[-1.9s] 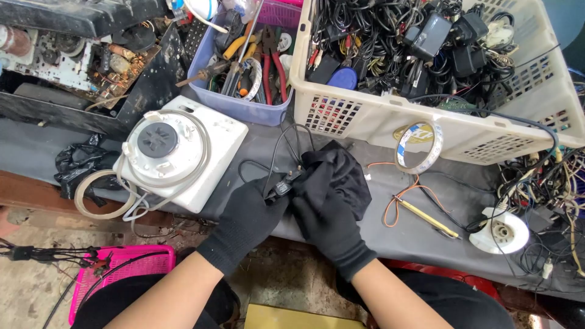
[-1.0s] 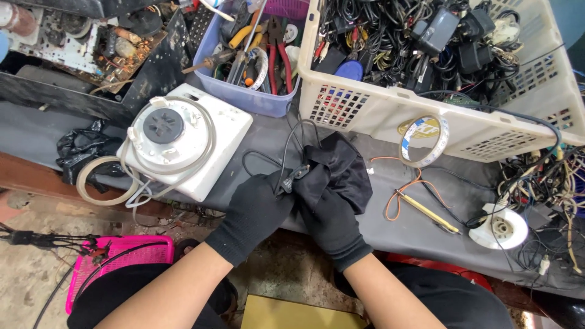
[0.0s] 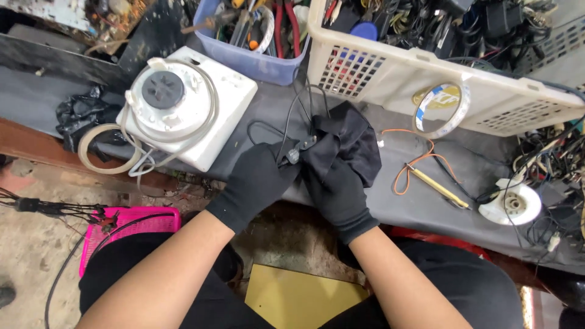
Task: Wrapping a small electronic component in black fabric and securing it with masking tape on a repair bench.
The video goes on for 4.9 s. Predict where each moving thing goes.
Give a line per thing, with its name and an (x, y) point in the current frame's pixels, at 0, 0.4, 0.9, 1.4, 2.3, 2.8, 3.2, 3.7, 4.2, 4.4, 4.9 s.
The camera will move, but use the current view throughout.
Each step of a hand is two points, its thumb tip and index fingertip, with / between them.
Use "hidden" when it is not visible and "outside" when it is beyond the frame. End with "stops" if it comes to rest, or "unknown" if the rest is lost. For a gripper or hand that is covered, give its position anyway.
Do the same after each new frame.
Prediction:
black power adapter with cable: (297, 153) (297, 154) (297, 155) (299, 154) (301, 155) (309, 157) (313, 160) (296, 152) (290, 149) stops
left hand: (301, 163)/(298, 149) (302, 165)/(297, 150) (302, 159)/(292, 144) (302, 168)/(295, 156) (305, 165)/(292, 150) (312, 178)/(304, 153) (310, 176)/(311, 132) (315, 164)/(291, 123) (296, 154)/(291, 134) (297, 162)/(291, 142) (302, 148)/(290, 134)
right hand: (302, 171)/(306, 158) (302, 170)/(306, 162) (301, 174)/(306, 169) (301, 170)/(304, 164) (309, 169)/(313, 168) (317, 149)/(316, 149) (324, 151)/(319, 135) (343, 137)/(343, 135) (307, 168)/(304, 149) (309, 174)/(304, 158) (305, 173)/(299, 160)

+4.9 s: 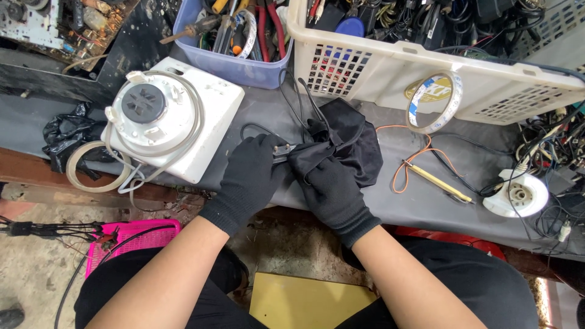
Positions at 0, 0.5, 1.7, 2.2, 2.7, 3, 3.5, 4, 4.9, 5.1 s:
left hand: (293, 151)/(280, 139) (292, 164)/(282, 148) (290, 168)/(285, 145) (303, 159)/(285, 147) (302, 161)/(286, 147) (300, 164)/(283, 150) (299, 156)/(282, 142) (298, 169)/(295, 123) (298, 178)/(307, 132) (295, 177)/(302, 128)
right hand: (298, 177)/(291, 165) (300, 179)/(298, 160) (302, 182)/(299, 162) (298, 182)/(303, 161) (292, 193)/(291, 170) (300, 189)/(298, 163) (291, 191)/(286, 169) (292, 172)/(302, 150) (306, 176)/(306, 174) (305, 175)/(308, 173)

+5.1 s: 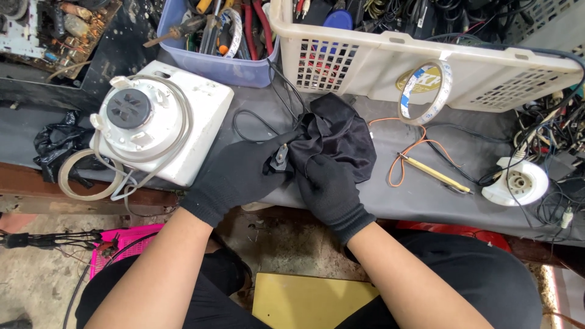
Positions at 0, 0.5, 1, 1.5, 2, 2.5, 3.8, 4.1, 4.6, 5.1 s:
left hand: (287, 175)/(292, 126) (283, 178)/(290, 127) (281, 174)/(290, 125) (286, 173)/(290, 126) (284, 175)/(291, 127) (287, 173)/(293, 132) (286, 166)/(290, 130) (285, 164)/(286, 136) (284, 162)/(288, 130) (285, 163)/(287, 137)
right hand: (298, 173)/(301, 171) (290, 183)/(287, 164) (286, 182)/(289, 163) (296, 179)/(294, 166) (296, 184)/(296, 171) (279, 160)/(280, 142) (308, 134)/(306, 143) (290, 157)/(294, 161) (289, 172)/(293, 157) (290, 174)/(296, 160)

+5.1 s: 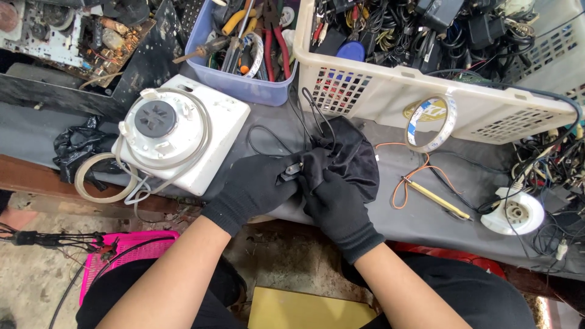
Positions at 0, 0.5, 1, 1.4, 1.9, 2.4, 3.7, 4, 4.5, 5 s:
black power adapter with cable: (291, 171) (290, 173) (293, 173) (291, 174) (289, 170) (289, 170) (297, 160) (295, 163) stops
left hand: (296, 178)/(299, 154) (297, 175)/(300, 155) (296, 175)/(293, 171) (301, 179)/(289, 180) (295, 172)/(298, 161) (298, 175)/(294, 167) (299, 181)/(294, 151) stops
right hand: (299, 189)/(305, 177) (309, 163)/(307, 179) (301, 151)/(291, 157) (304, 151)/(298, 170) (312, 165)/(316, 156) (291, 188)/(293, 178) (301, 195)/(297, 185) (321, 171)/(322, 174) (306, 173)/(315, 169) (310, 170)/(315, 167)

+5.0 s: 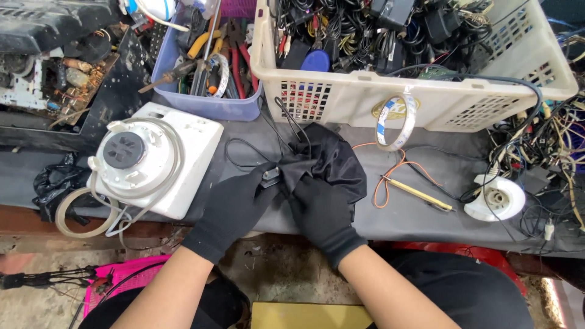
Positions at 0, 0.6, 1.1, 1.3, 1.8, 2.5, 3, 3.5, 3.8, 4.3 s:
black power adapter with cable: (271, 176) (272, 176) (274, 170) (273, 168) (270, 172) (264, 170) (262, 173) (257, 175) (267, 165) (261, 138)
black cloth: (328, 163) (325, 166) (315, 165) (314, 167) (327, 163) (330, 158) (325, 159) (326, 158) (300, 170) (291, 164)
left hand: (273, 184)/(271, 162) (273, 183)/(269, 166) (270, 190)/(263, 165) (270, 188)/(262, 163) (269, 178)/(258, 180) (274, 172)/(251, 136) (269, 183)/(270, 148) (275, 181)/(269, 155) (260, 174)/(268, 157) (252, 125)/(244, 138)
right hand: (289, 179)/(294, 175) (288, 199)/(291, 192) (269, 202)/(269, 189) (267, 204)/(266, 197) (295, 180)/(296, 173) (290, 184)/(293, 176) (281, 185)/(287, 181) (269, 166)/(275, 170) (274, 116)/(275, 126) (245, 142)/(240, 106)

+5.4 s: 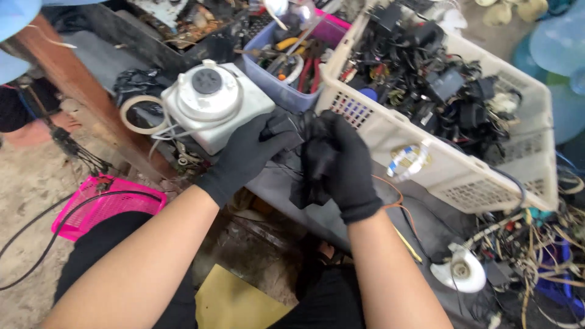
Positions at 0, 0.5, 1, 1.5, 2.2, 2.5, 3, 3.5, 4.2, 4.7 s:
black power adapter with cable: (283, 130) (276, 124) (289, 120) (301, 116) (309, 123) (308, 120) (291, 112) (287, 120) (287, 129) (288, 132)
black cloth: (315, 163) (296, 148) (303, 135) (314, 149) (302, 161) (307, 155) (294, 146) (291, 149) (291, 154) (292, 159)
left hand: (295, 132)/(285, 131) (298, 119)/(301, 96) (301, 130)/(305, 115) (307, 123)/(308, 96) (307, 133)/(319, 97) (315, 132)/(308, 94) (302, 128)/(286, 89) (296, 129)/(284, 93) (283, 136)/(277, 108) (281, 138)/(278, 114)
right hand: (337, 120)/(324, 114) (294, 126)/(293, 113) (296, 102)/(299, 96) (318, 99)/(318, 101) (317, 103)/(316, 107) (301, 128)/(305, 106) (300, 100)/(303, 90) (289, 110)/(297, 91) (300, 110)/(299, 98) (303, 112)/(301, 104)

